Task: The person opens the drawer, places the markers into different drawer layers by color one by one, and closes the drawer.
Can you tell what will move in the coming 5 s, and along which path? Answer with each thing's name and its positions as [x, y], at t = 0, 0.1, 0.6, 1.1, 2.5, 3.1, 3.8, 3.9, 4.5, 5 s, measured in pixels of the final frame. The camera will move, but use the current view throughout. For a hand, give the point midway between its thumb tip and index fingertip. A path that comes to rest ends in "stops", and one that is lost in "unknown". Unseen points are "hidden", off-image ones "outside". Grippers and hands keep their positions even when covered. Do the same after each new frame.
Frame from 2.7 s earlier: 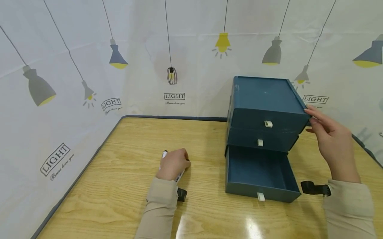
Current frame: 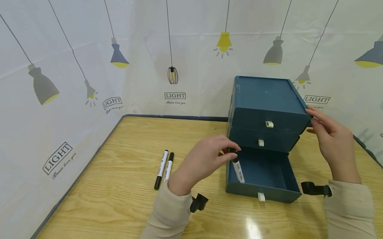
white marker with black cap: [238, 170] [237, 171] [234, 172] [232, 172] [242, 182] [245, 181] [251, 182] [249, 182] stops
left hand: [236, 153] [237, 154] [237, 159] [236, 160] [235, 176] [237, 176] [238, 174] [239, 175] [243, 178] [242, 178]

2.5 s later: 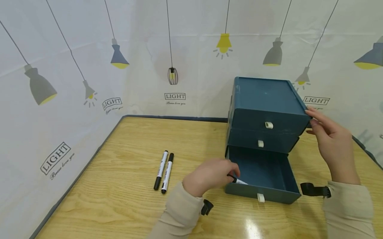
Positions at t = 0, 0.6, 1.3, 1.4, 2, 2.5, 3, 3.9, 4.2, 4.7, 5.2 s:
white marker with black cap: [242, 183] [244, 182] [251, 183] [249, 183] [248, 184] [248, 184] [248, 184] hidden hidden hidden hidden
left hand: [235, 177] [237, 177] [238, 175] [239, 176] [242, 179] [241, 179] [241, 179] [243, 185] [242, 185] [244, 184] [239, 169]

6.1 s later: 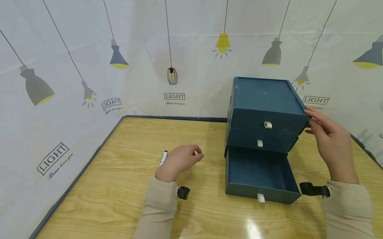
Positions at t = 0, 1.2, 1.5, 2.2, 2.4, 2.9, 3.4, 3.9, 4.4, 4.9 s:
white marker with black cap: [163, 159] hidden hidden [179, 172] [181, 172] [194, 172] [202, 168] [206, 161] [214, 154] [221, 146]
white marker with black cap: hidden [170, 174] [172, 173] [180, 177] [183, 176] [193, 178] [198, 179] stops
left hand: [203, 154] [177, 155] [179, 156] [193, 160] [195, 160] [205, 161] [211, 162] [213, 157] [220, 148] [228, 141]

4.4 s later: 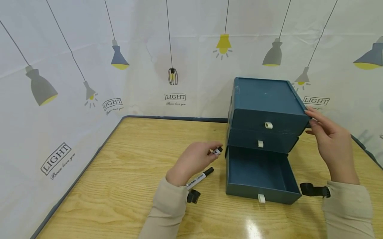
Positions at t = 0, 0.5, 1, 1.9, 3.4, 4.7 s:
white marker with black cap: [215, 153] [223, 144] [228, 153] [239, 164] [244, 175] [252, 171]
left hand: [220, 148] [228, 141] [232, 141] [239, 156] [231, 163] [235, 176]

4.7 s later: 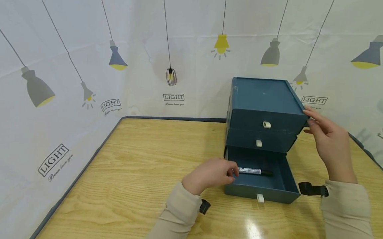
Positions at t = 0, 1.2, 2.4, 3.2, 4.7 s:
white marker with black cap: [197, 180] [197, 180] [197, 180] [199, 179] [210, 178]
left hand: [234, 176] [228, 168] [213, 164] [211, 169] [226, 162]

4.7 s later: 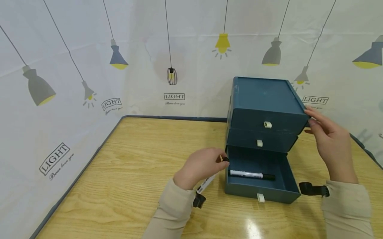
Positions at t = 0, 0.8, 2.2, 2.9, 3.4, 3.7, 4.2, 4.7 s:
white marker with black cap: [211, 178] [227, 174] [247, 171] [247, 178] [252, 180] [253, 183] stops
left hand: [227, 161] [236, 159] [244, 159] [241, 165] [238, 172] [237, 177] stops

